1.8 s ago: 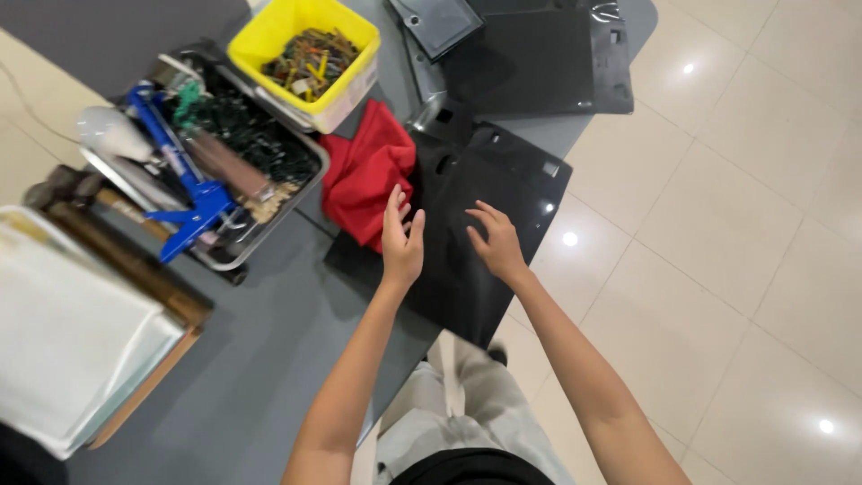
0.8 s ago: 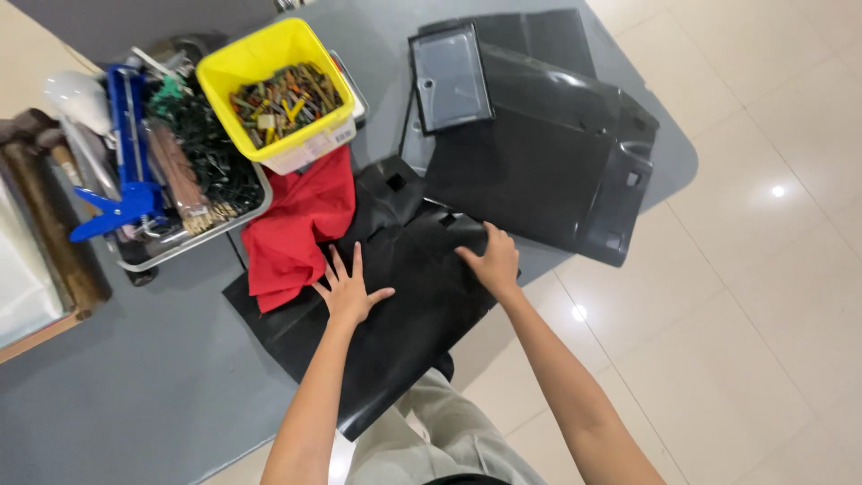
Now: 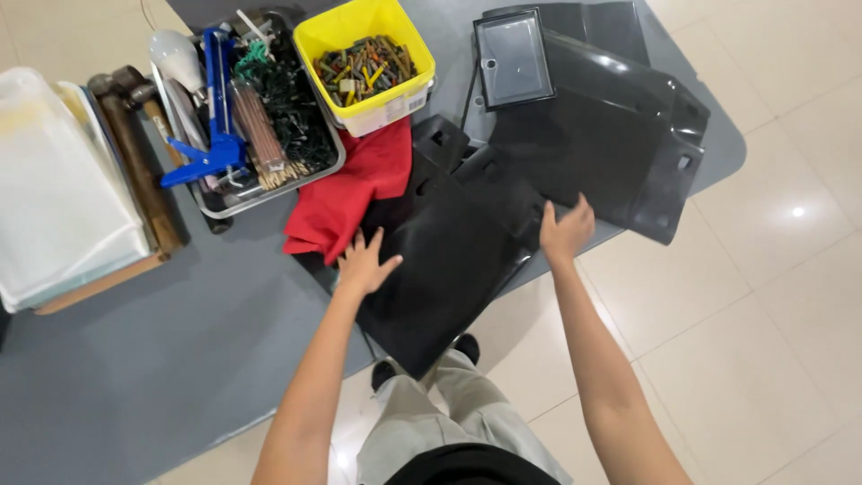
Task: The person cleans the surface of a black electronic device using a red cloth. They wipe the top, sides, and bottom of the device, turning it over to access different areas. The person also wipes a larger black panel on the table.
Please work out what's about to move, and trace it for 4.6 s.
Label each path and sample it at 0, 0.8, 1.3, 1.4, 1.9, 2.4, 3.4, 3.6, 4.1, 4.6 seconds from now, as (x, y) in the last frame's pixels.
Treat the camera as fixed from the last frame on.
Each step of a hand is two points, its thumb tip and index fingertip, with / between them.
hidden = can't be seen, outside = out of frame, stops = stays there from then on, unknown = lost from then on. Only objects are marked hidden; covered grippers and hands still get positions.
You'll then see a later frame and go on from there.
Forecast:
glossy black folded plastic panel: (431, 245) (436, 230) (506, 198) (448, 203) (390, 266) (402, 254) (396, 234) (383, 228) (377, 207) (372, 218)
left hand: (400, 260)/(378, 226) (383, 215)/(372, 199) (366, 200)/(384, 194) (368, 190)/(388, 171) (304, 170)/(314, 145) (285, 188)/(304, 174) (269, 175)/(282, 160) (263, 176)/(278, 157) (297, 199)/(288, 182) (259, 209)/(251, 196)
right hand: (546, 204)/(580, 195) (508, 203)/(533, 179) (584, 157)/(605, 135) (516, 151)/(535, 139) (315, 214)/(301, 190) (332, 249)/(382, 223) (328, 196)/(365, 140) (323, 202)/(324, 144) (358, 177)/(424, 128) (465, 185)/(481, 184)

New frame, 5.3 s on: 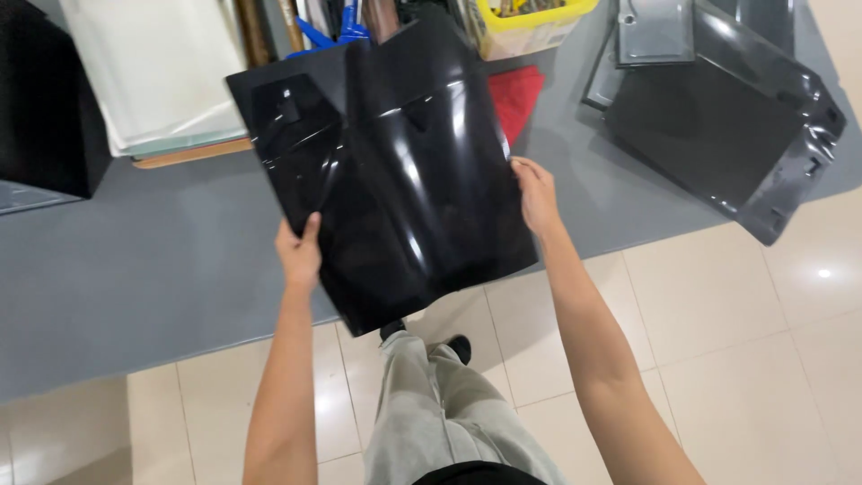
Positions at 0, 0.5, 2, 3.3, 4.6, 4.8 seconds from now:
glossy black folded plastic panel: (391, 175) (343, 207) (359, 232) (359, 235) (353, 274) (354, 275)
red cloth: (515, 101) (488, 118) (374, 245) (349, 165) (329, 188) (338, 163)
left hand: (316, 215)/(309, 211) (265, 235)/(264, 228) (330, 250)/(321, 219) (334, 248)/(314, 217) (320, 242)/(300, 204) (321, 241)/(300, 205)
right hand: (515, 164)/(508, 158) (470, 172)/(477, 129) (341, 287)/(352, 243) (335, 196)/(334, 166) (329, 233)/(319, 195) (333, 192)/(325, 159)

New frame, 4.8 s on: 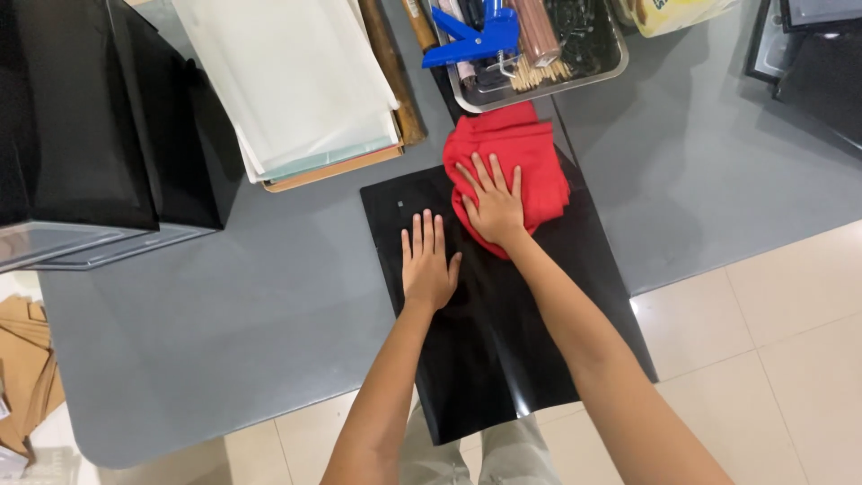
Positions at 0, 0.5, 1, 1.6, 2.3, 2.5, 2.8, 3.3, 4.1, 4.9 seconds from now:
glossy black folded plastic panel: (504, 290) (503, 287) (508, 284) (503, 282) (499, 278) (502, 276) (501, 281) (453, 214) (448, 208) (448, 204)
red cloth: (508, 175) (530, 215) (547, 191) (572, 187) (615, 228) (617, 228) (618, 230) (507, 212) (530, 183) (527, 234)
left hand: (460, 254)/(436, 217) (458, 254)/(433, 217) (463, 252)/(437, 215) (473, 254)/(435, 211) (463, 249)/(432, 210) (433, 250)/(377, 226) (436, 278)/(417, 251) (384, 215)/(370, 198) (445, 277)/(426, 244) (441, 278)/(426, 246)
right hand: (465, 199)/(459, 165) (477, 229)/(487, 195) (494, 204)/(509, 168) (523, 200)/(533, 168) (562, 234)/(578, 199) (569, 229)/(590, 199) (588, 228)/(604, 214) (489, 267)/(469, 227) (475, 211)/(490, 175) (476, 264)/(487, 228)

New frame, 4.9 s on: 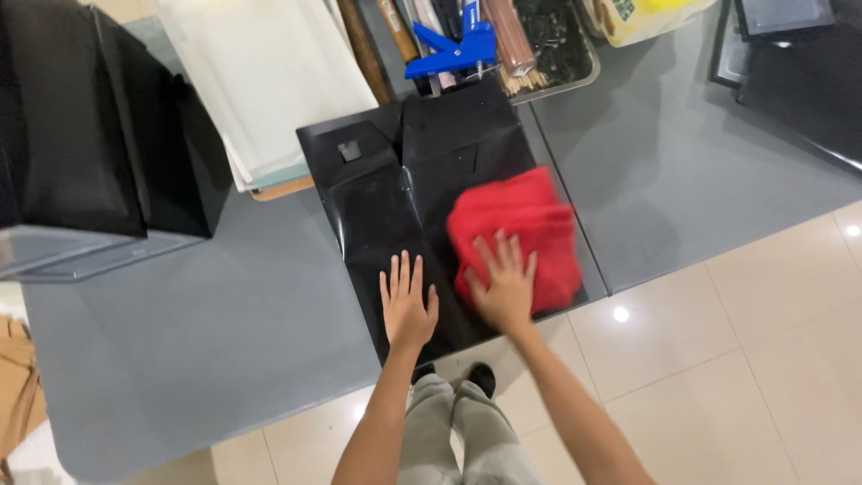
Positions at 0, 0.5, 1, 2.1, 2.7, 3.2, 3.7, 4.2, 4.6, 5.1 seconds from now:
glossy black folded plastic panel: (438, 216) (445, 221) (446, 221) (512, 213) (537, 228) (535, 224) (551, 257) (559, 259) (560, 252) (551, 254)
red cloth: (515, 242) (524, 250) (573, 206) (500, 214) (464, 169) (451, 158) (453, 213) (507, 167) (471, 174) (517, 235)
left hand: (432, 287)/(418, 256) (436, 287)/(416, 255) (439, 290)/(414, 257) (462, 315)/(418, 268) (454, 308)/(439, 268) (448, 312)/(435, 270) (458, 334)/(455, 295) (457, 297)/(451, 251) stops
right hand: (467, 273)/(476, 237) (484, 287)/(485, 254) (529, 229)/(536, 197) (477, 241)/(488, 213) (430, 201)/(431, 169) (413, 179)/(413, 153) (426, 255)/(418, 224) (463, 183)/(471, 151) (436, 196)/(436, 163) (474, 263)/(481, 228)

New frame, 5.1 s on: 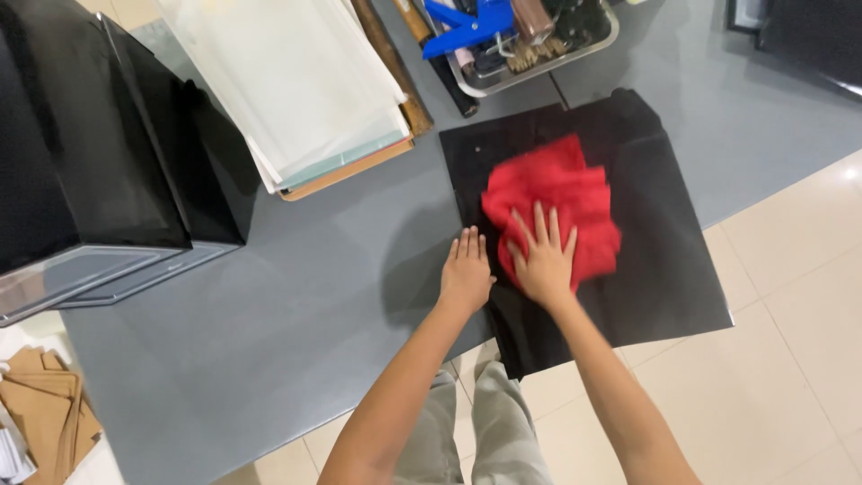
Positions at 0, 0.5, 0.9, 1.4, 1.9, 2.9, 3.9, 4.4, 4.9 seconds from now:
glossy black folded plastic panel: (586, 232) (593, 224) (530, 160) (492, 143) (484, 134) (466, 121) (468, 130) (456, 135) (449, 138)
red cloth: (552, 216) (559, 223) (508, 195) (492, 172) (471, 220) (537, 174) (454, 131) (537, 175) (592, 140)
left hand: (492, 279)/(479, 234) (507, 240)/(491, 223) (439, 203)/(433, 192) (423, 251)/(412, 215) (420, 250)/(412, 231) (475, 248)/(411, 211) (465, 253)/(406, 214) (454, 258)/(394, 218) (453, 239)/(384, 218)
right hand: (509, 247)/(515, 212) (528, 257)/(531, 229) (472, 237)/(474, 204) (453, 216)/(459, 181) (446, 271)/(441, 234) (513, 228)/(505, 187) (436, 187)/(426, 153) (524, 230)/(511, 198) (558, 174)/(563, 137)

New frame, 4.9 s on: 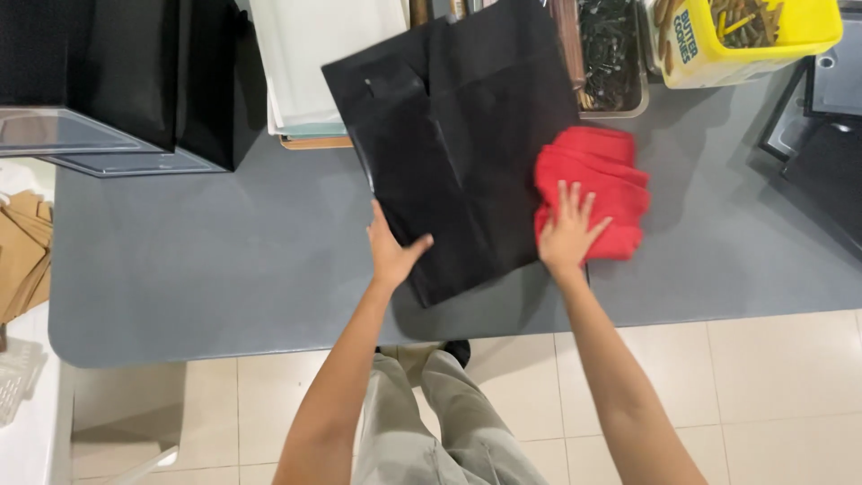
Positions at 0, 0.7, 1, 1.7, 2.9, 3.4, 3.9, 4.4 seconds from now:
glossy black folded plastic panel: (458, 145) (494, 151) (525, 160) (459, 214) stops
red cloth: (593, 193) (522, 165) (683, 183) (589, 225) (529, 181) (523, 177) (516, 179) (527, 209)
left hand: (431, 240)/(374, 198) (432, 205)/(466, 182) (462, 242)/(465, 195) (450, 274)/(438, 221) (443, 270)/(422, 207) (445, 266)/(423, 206) (445, 265)/(421, 205) (432, 249)/(427, 209)
right hand: (551, 214)/(566, 181) (476, 199)/(480, 174) (600, 221)/(622, 156) (532, 249)/(558, 236) (489, 194)/(492, 165) (479, 191)/(484, 166) (467, 192)/(475, 160) (490, 230)/(502, 193)

